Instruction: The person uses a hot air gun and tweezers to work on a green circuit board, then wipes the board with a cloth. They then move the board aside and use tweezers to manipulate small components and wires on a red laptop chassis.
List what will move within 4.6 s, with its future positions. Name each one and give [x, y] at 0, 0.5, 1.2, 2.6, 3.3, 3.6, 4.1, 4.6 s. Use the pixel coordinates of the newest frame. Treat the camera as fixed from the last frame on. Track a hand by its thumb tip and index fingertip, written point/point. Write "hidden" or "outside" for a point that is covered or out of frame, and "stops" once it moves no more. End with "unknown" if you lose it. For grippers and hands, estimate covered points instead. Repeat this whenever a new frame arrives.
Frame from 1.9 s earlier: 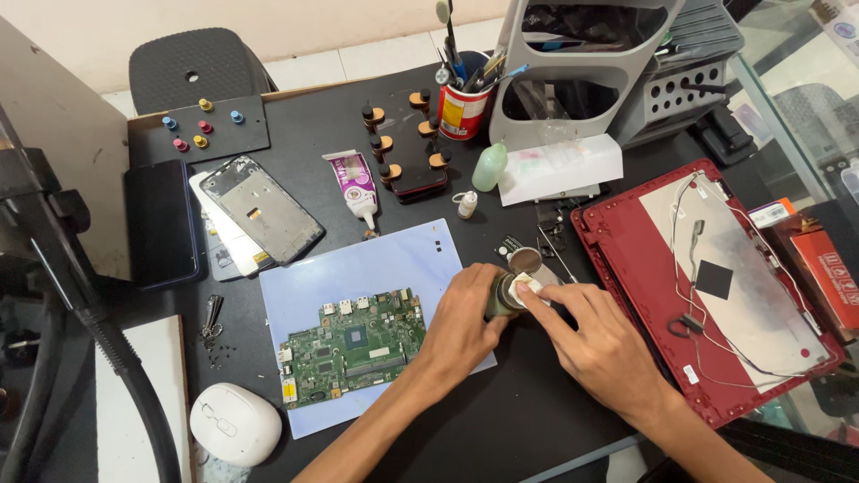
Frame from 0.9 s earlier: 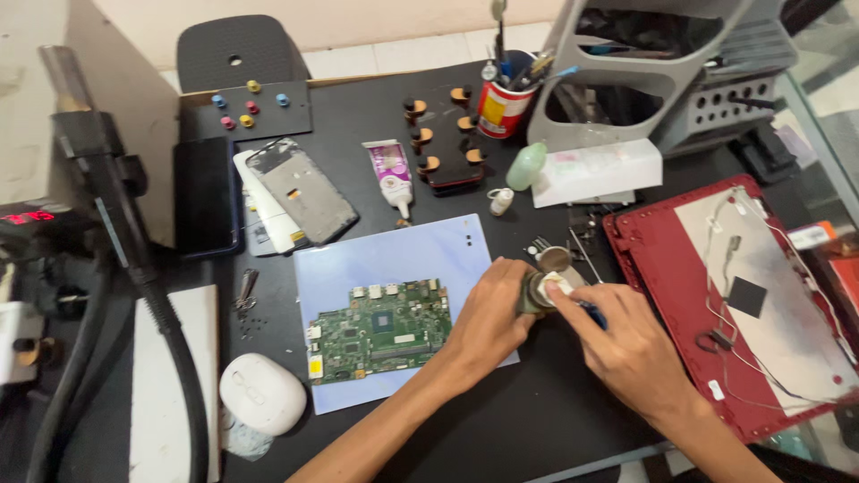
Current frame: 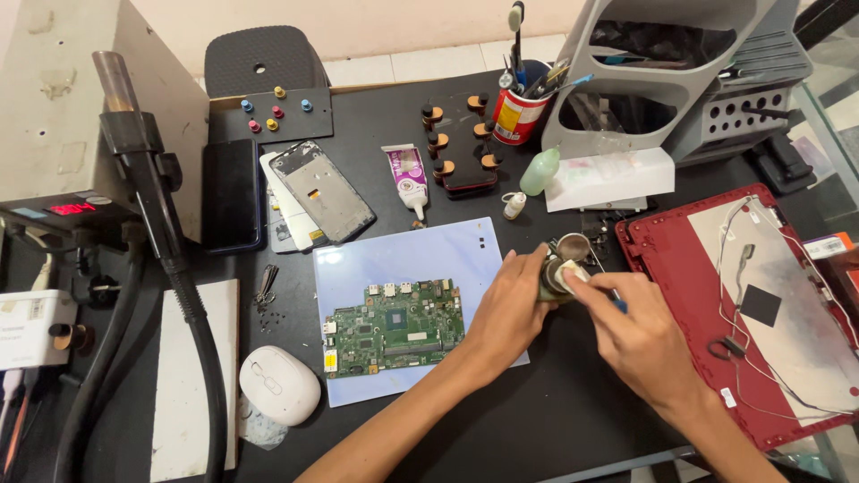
small white cloth: [573, 274] [480, 302] [445, 301] [439, 300] [458, 297] [442, 298] stops
left hand: [550, 298]/[546, 243] [408, 309]/[392, 267] [400, 320]/[390, 287] [428, 369]/[388, 277] stops
right hand: [593, 308]/[571, 275] [488, 322]/[477, 296] [435, 378]/[438, 302] [437, 357]/[437, 301] [452, 302]/[455, 291] [441, 331]/[437, 302] [431, 351]/[435, 304] [438, 343]/[437, 304]

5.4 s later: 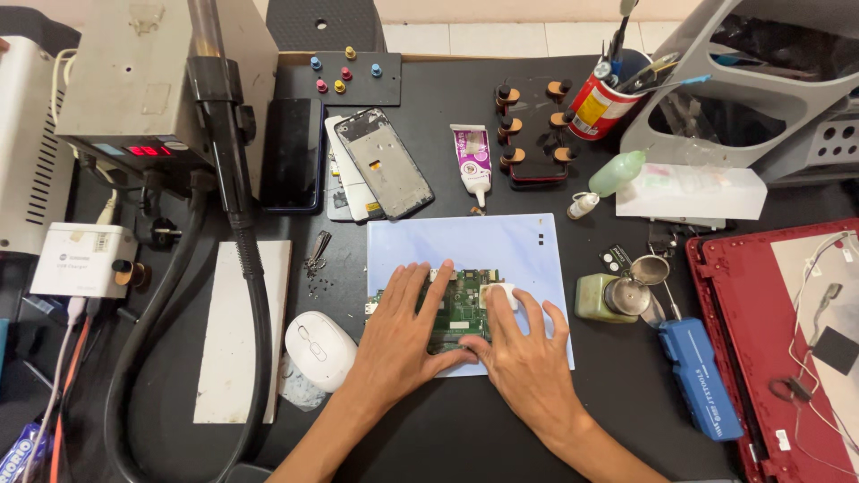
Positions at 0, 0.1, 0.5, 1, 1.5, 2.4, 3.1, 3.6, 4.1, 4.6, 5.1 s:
right hand: [465, 339]/[495, 294] [477, 341]/[494, 292] [506, 320]/[503, 296] [498, 327]/[497, 303] [485, 341]/[488, 307] [474, 343]/[490, 293] [480, 329]/[485, 294] [474, 336]/[485, 295] [479, 344]/[478, 295] [476, 359]/[481, 299] [478, 358]/[483, 304]

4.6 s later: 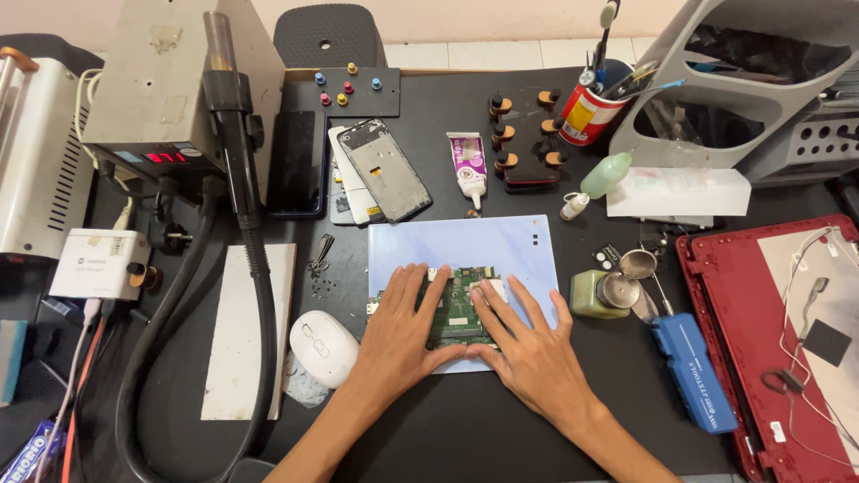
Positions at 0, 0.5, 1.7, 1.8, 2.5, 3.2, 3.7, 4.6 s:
left hand: [466, 352]/[444, 269] [469, 352]/[443, 268] [481, 346]/[475, 289] [482, 344]/[478, 288] [470, 332]/[474, 300] [464, 331]/[475, 296] [464, 334]/[475, 294] [463, 321]/[469, 292]
right hand: [473, 353]/[477, 295] [474, 351]/[479, 299] [477, 341]/[487, 300] [478, 339]/[488, 298] [479, 338]/[487, 298] [480, 335]/[488, 296] [481, 337]/[487, 294] [476, 344]/[485, 297]

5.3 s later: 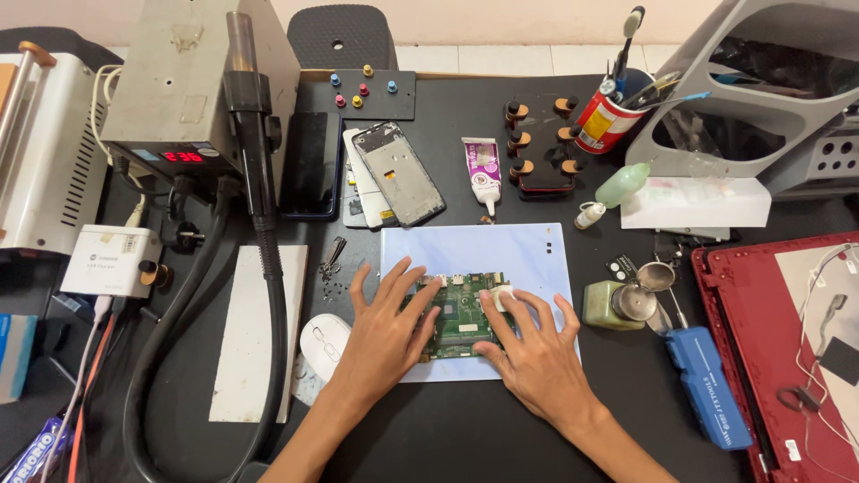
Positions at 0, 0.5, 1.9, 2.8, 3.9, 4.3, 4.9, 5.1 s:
green circuit board: [450, 317] [449, 314] [466, 324] [698, 434] [815, 434] [855, 446] [858, 472] outside
small white cloth: [497, 298] [494, 297] [506, 300] hidden hidden hidden outside outside
red laptop lid with wires: [803, 365] [803, 365] [803, 365] [803, 365] [795, 352] [781, 354] [791, 351] [784, 347]
left hand: [434, 315]/[438, 283] [443, 318]/[442, 283] [467, 367]/[476, 280] [694, 481]/[797, 441] [770, 244]/[794, 221] [762, 239]/[776, 230] [810, 231]/[808, 234] [815, 225]/[817, 231]
right hand: [476, 350]/[484, 297] [482, 351]/[492, 295] [546, 405]/[556, 380] outside/[800, 413] outside outside outside outside

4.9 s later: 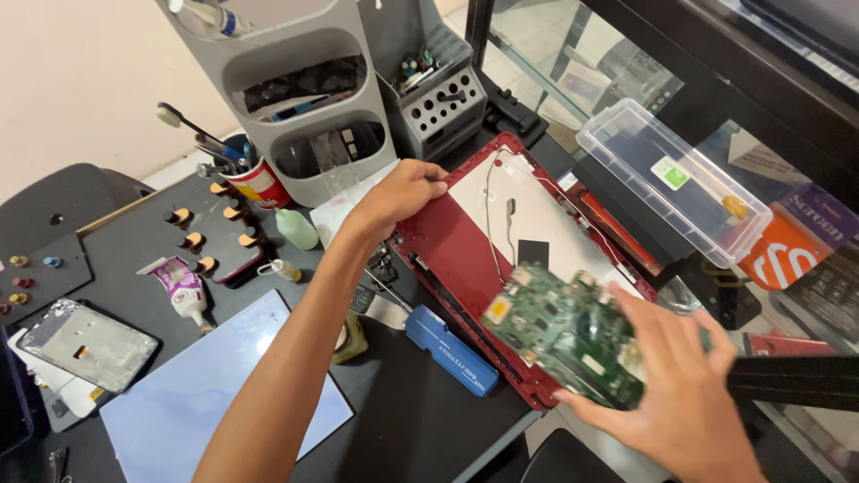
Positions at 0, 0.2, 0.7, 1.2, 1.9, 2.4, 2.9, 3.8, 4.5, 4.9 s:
green circuit board: [574, 335] [631, 333] [696, 273] [513, 262] [480, 263] stops
small white cloth: [634, 360] [694, 365] [763, 331] [647, 303] [546, 278] stops
green solvent bottle with metal flip lid: [346, 337] [346, 337] [346, 337] [346, 337] [346, 337] [307, 331] [220, 312] [34, 265] outside outside
red laptop lid with wires: [521, 262] [507, 266] [394, 345] [314, 451] [294, 464] [301, 443] [284, 443] [283, 424] [295, 428] [289, 433]
left hand: [441, 186]/[449, 184] [430, 184]/[442, 184] [250, 260]/[269, 247] [156, 421]/[168, 404] outside/[174, 461] outside/[190, 462] outside/[166, 464] [171, 482]/[181, 458] outside/[156, 457] [196, 481]/[172, 429]
right hand: [566, 403]/[624, 294] [618, 402]/[690, 283] [660, 352]/[758, 233] [498, 314]/[548, 228] [382, 350]/[383, 257] [281, 368]/[283, 311] [194, 359]/[201, 277] [36, 291]/outside [279, 326]/[275, 302] [331, 367]/[326, 344]

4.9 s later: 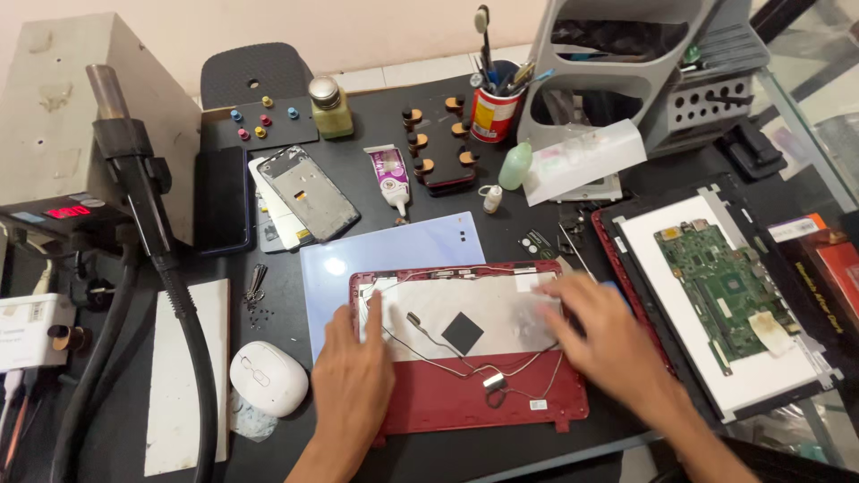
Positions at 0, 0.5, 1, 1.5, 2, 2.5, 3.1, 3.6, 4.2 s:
red laptop lid with wires: [464, 349] [452, 342] [452, 342] [452, 342] [452, 342] [452, 342] [452, 342] [452, 342] [436, 365]
metal tweezers: hidden hidden [471, 61] [470, 172] [469, 304] [454, 304] [526, 310] [573, 273] [546, 299]
left hand: [369, 347]/[370, 296] [446, 308]/[435, 276] [444, 307]/[432, 273] [438, 298]/[405, 257] [440, 325]/[442, 296] [436, 320]/[437, 298] [439, 309]/[421, 274] [430, 336]/[411, 280] [424, 345]/[415, 299]
right hand: [545, 313]/[546, 290] [502, 80]/[494, 69] [488, 43]/[485, 28] [545, 128]/[524, 121] [475, 326]/[482, 279] [530, 290]/[532, 292] [513, 303]/[507, 283] [539, 275]/[535, 261] [518, 307]/[512, 288]

